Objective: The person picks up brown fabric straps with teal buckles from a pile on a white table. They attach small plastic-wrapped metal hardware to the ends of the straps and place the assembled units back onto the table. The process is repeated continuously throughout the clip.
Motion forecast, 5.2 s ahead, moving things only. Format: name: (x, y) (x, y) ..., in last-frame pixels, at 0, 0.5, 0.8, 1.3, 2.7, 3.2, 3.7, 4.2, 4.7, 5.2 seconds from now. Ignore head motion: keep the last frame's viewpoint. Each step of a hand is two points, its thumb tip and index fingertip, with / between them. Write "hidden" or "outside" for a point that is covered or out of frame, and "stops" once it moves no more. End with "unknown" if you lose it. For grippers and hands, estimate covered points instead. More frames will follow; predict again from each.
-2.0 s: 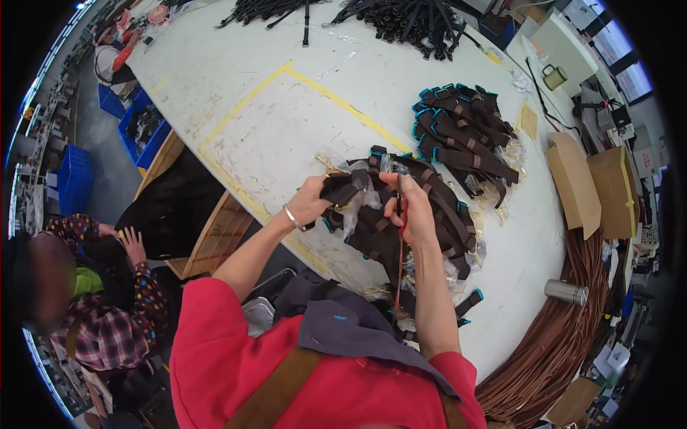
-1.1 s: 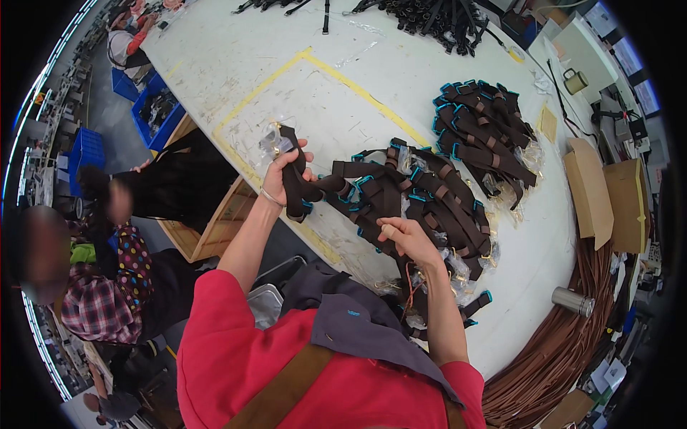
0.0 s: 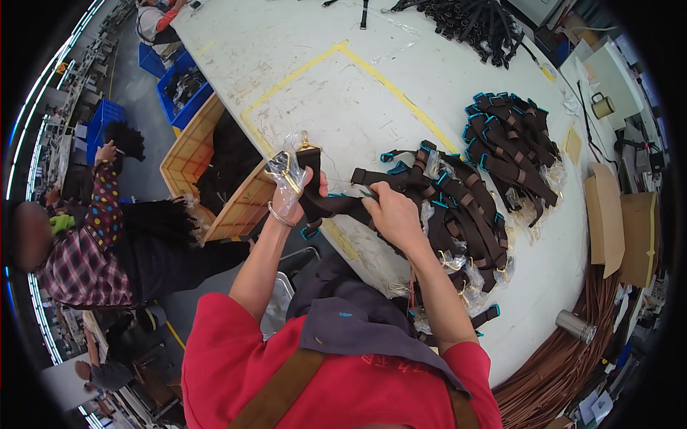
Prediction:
red-handled thread snips on a cord: (370, 194) (350, 199) (361, 198) (379, 185) (416, 167) (407, 176) (400, 184) (407, 155) (351, 235) (374, 197)
bunch of brown straps with teal buckles: (318, 204) (317, 212) (312, 214) (305, 216) (305, 217) (299, 230) (298, 232) (302, 225) (349, 222) (327, 220)
left hand: (309, 167)/(317, 163) (316, 176)/(324, 181) (307, 177)/(318, 184) (297, 177)/(315, 181) (280, 177)/(287, 179) (279, 196)/(284, 199) (275, 200)/(283, 205) (293, 195)/(305, 197) (348, 202)/(357, 202) (317, 200)/(325, 191)
right hand: (370, 199)/(378, 189) (358, 204)/(357, 196) (367, 206)/(368, 196) (378, 190)/(384, 180) (413, 166)/(416, 167) (403, 179)/(405, 176) (391, 180)/(402, 182) (413, 162)/(417, 158) (362, 234)/(366, 228) (359, 178)/(355, 193)

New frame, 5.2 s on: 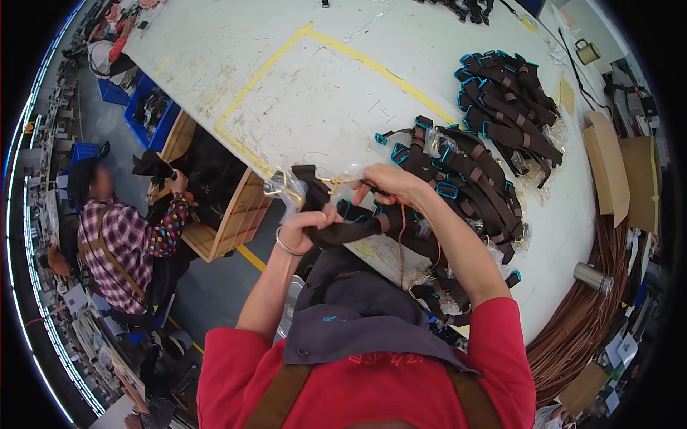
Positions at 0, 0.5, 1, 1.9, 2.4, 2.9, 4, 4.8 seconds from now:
red-handled thread snips on a cord: (378, 190) hidden hidden (479, 288) (490, 290) (485, 284) (508, 281) (425, 185)
bunch of brown straps with teal buckles: (335, 231) (307, 208) (439, 51) (517, 120) stops
left hand: (320, 212)/(326, 199) (263, 169)/(277, 148) (475, 70)/(470, 61) (435, 130)/(432, 125) (431, 172)/(432, 167) (469, 169)/(460, 155) (389, 159)/(393, 148) (388, 185)/(402, 175)
right hand: (357, 173)/(356, 189) (398, 188)/(390, 192) (506, 339)/(488, 322) (483, 284)/(475, 272) (492, 276)/(484, 265) (487, 270)/(479, 258) (502, 272)/(498, 266) (427, 160)/(407, 169)

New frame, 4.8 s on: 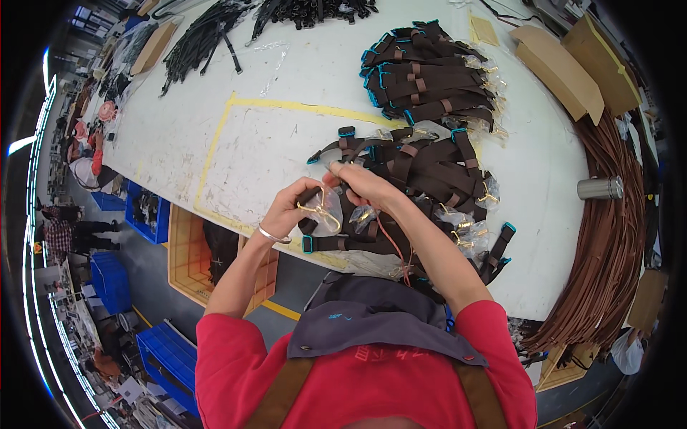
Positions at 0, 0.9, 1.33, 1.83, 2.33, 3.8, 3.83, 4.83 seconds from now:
red-handled thread snips on a cord: (350, 187) (378, 236) (400, 189) (462, 231) (482, 212) (347, 217) (350, 218) (343, 240)
bunch of brown straps with teal buckles: (311, 209) (356, 159) (349, 157) (318, 213) (388, 220) (292, 200) (291, 197) (260, 204)
left hand: (311, 202)/(319, 188) (377, 143)/(372, 133) (351, 150)/(347, 152) (310, 194)/(299, 194) (378, 206)/(376, 188) (297, 178)/(311, 182) (299, 175)/(313, 178) (266, 183)/(259, 159)
right hand: (338, 165)/(331, 181) (376, 230)/(370, 232) (390, 197)/(379, 172) (437, 235)/(439, 219) (462, 208)/(451, 198) (346, 211)/(346, 218) (347, 213)/(347, 218) (331, 231)/(329, 249)

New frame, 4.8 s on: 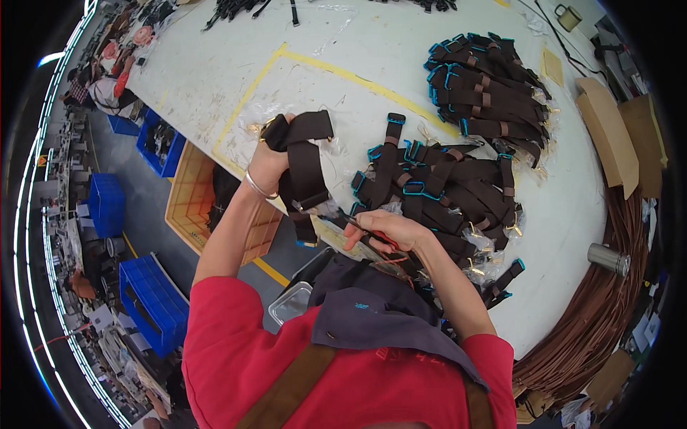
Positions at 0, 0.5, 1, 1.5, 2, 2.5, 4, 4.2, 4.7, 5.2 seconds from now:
red-handled thread snips on a cord: (368, 232) (411, 262) (423, 264) (446, 226) (409, 214) (502, 358) hidden (456, 314) (466, 276) (458, 294)
bunch of brown straps with teal buckles: (301, 177) (332, 161) (358, 174) (356, 172) (310, 142) (489, 87) (495, 83) stops
bunch of brown straps with teal buckles: hidden hidden hidden hidden hidden hidden (476, 296) (477, 296) (471, 245) (455, 231)
left hand: (307, 152)/(305, 124) (344, 138)/(341, 136) (367, 194)/(393, 176) (373, 164)/(364, 161) (341, 111)/(340, 99) (515, 123)/(524, 93) (490, 287)/(481, 282) (500, 293)/(494, 294) (485, 250)/(490, 231) (500, 199)/(490, 198)
right hand: (359, 220)/(350, 237) (405, 244)/(392, 254) (420, 241)/(404, 251) (453, 207)/(432, 211) (418, 188)/(395, 202) (514, 356)/(494, 345) (469, 308)/(468, 314) (461, 315)/(466, 311) (481, 257)/(451, 260) (463, 281)/(445, 277)

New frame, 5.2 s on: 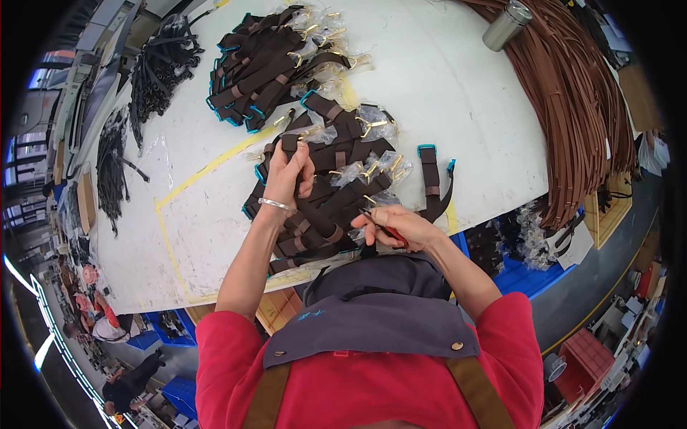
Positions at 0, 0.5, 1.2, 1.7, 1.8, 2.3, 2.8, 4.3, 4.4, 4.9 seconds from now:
red-handled thread snips on a cord: (384, 228) (388, 224) (394, 218) (381, 235) (386, 229) (360, 238) (404, 216) (338, 221) (341, 220) (337, 225)
bunch of brown straps with teal buckles: (305, 202) (276, 238) (354, 248) (355, 270) (356, 271) (287, 255) (320, 247) (270, 256) stops
left hand: (302, 142)/(305, 147) (250, 224)/(258, 179) (348, 263)/(341, 239) (355, 285)/(357, 252) (353, 283)/(352, 263) (291, 243)/(298, 233) (321, 239)/(318, 227) (256, 235)/(262, 228) stops
right hand: (372, 216)/(359, 229) (434, 215)/(442, 211) (380, 225)/(373, 238) (370, 240)/(367, 257) (381, 225)/(375, 243) (364, 235)/(366, 252) (394, 196)/(385, 210) (336, 223)/(336, 220) (340, 223)/(339, 222) (335, 227)/(337, 227)

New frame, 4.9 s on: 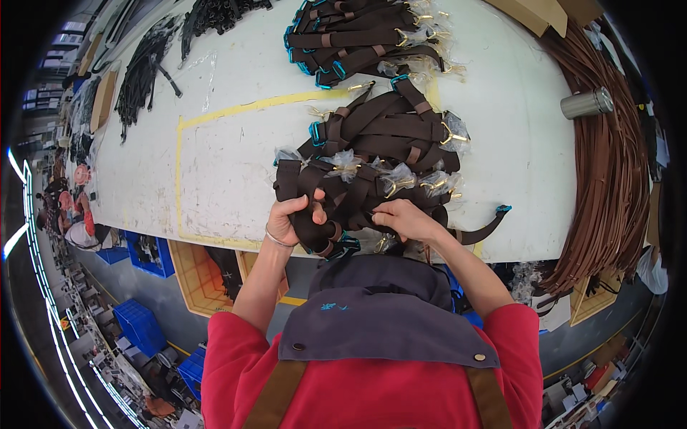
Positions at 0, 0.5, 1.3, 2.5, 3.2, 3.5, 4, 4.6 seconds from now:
red-handled thread snips on a cord: (378, 214) (386, 215) (389, 224) (414, 192) (357, 252) (420, 249) (428, 258) (445, 245)
bunch of brown straps with teal buckles: (308, 225) (308, 228) (306, 225) (353, 201) (246, 191) (313, 28) (364, 46) (368, 36)
left hand: (299, 197)/(314, 189) (302, 204)/(315, 199) (294, 201)/(306, 194) (370, 203)/(344, 192) (242, 155)/(253, 155) (348, 33)/(330, 38) (377, 64)/(375, 42) (420, 116)/(427, 113)
right hand: (378, 216)/(376, 216) (389, 219)/(384, 214) (390, 219)/(384, 225) (406, 195)/(410, 185) (366, 249)/(359, 252) (426, 248)/(412, 245) (432, 263)/(423, 255) (450, 247)/(439, 241)

